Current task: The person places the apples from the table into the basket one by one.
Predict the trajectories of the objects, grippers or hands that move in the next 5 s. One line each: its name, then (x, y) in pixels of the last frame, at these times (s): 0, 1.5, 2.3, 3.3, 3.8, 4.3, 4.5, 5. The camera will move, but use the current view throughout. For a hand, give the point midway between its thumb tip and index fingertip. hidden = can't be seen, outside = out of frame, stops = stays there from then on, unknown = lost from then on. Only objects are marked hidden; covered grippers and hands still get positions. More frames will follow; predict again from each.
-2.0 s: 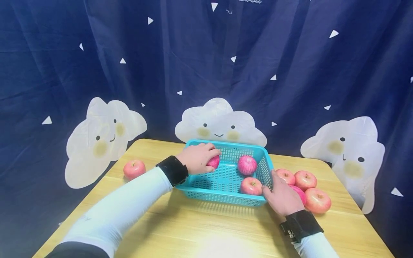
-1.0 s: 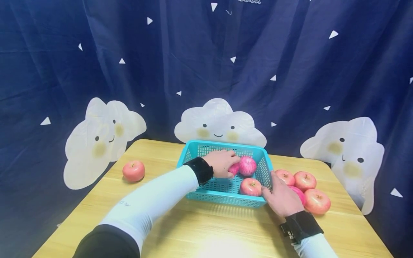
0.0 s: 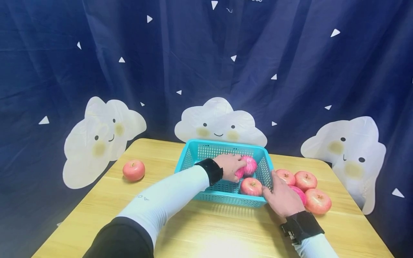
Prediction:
left hand: (240, 176) (241, 178) (242, 177) (229, 171) (220, 166) (216, 162) (213, 161) (201, 160)

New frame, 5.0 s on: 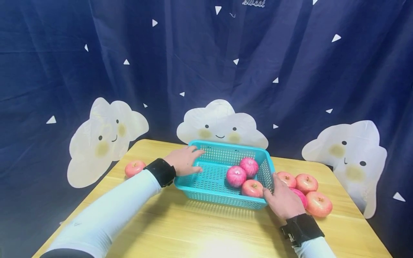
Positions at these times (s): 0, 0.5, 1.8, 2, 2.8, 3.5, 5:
light red apple: (135, 170) (135, 170) (135, 170) (135, 170) (139, 170) (140, 170) (166, 156)
left hand: (203, 161) (191, 161) (152, 166) (149, 167) (142, 169) (143, 169) (170, 156)

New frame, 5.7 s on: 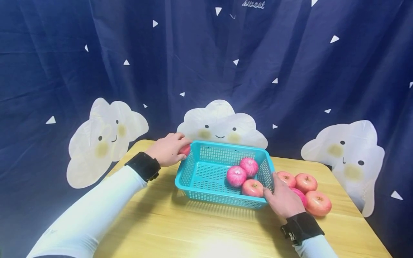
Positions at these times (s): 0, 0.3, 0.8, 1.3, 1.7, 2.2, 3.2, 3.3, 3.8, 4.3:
light red apple: (183, 150) (192, 149) (205, 150) (213, 150) (219, 152) (224, 155) (227, 161) (228, 162) stops
left hand: (187, 150) (196, 150) (209, 151) (217, 152) (223, 154) (228, 157) (229, 165) (228, 166) stops

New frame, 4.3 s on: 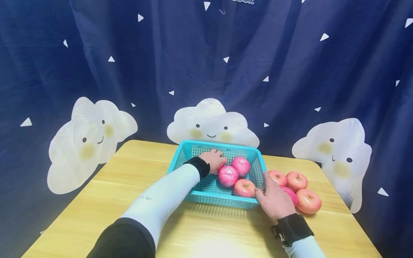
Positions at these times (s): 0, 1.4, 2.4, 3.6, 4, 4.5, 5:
left hand: (221, 169) (217, 164) (192, 164) (184, 175) (185, 176) unknown
right hand: (260, 180) (261, 179) (260, 179) (260, 179) (260, 176) (275, 184) (275, 194)

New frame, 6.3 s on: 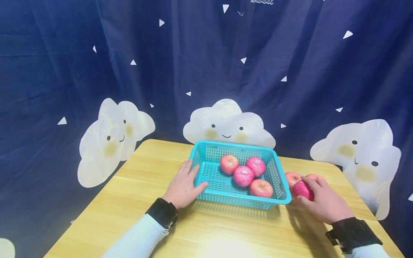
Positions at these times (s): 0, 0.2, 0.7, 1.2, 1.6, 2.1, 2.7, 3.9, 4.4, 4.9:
dark pink apple: (303, 191) (304, 187) (298, 176) (281, 172) (265, 170) (247, 172) (232, 176) (224, 181) (226, 184) (227, 184)
right hand: (299, 189) (300, 185) (294, 174) (276, 170) (262, 169) (243, 171) (226, 175) (221, 184) (224, 188) (224, 182)

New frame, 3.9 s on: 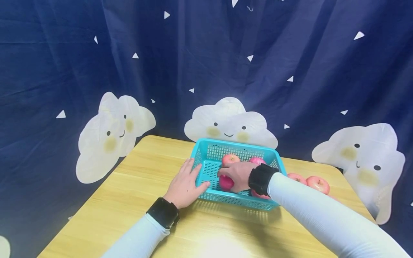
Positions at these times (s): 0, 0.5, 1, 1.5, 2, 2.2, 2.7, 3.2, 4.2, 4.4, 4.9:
right hand: (224, 184) (226, 188) (226, 182) (238, 168) (258, 165) (266, 164) (286, 165) (292, 173) (290, 181) stops

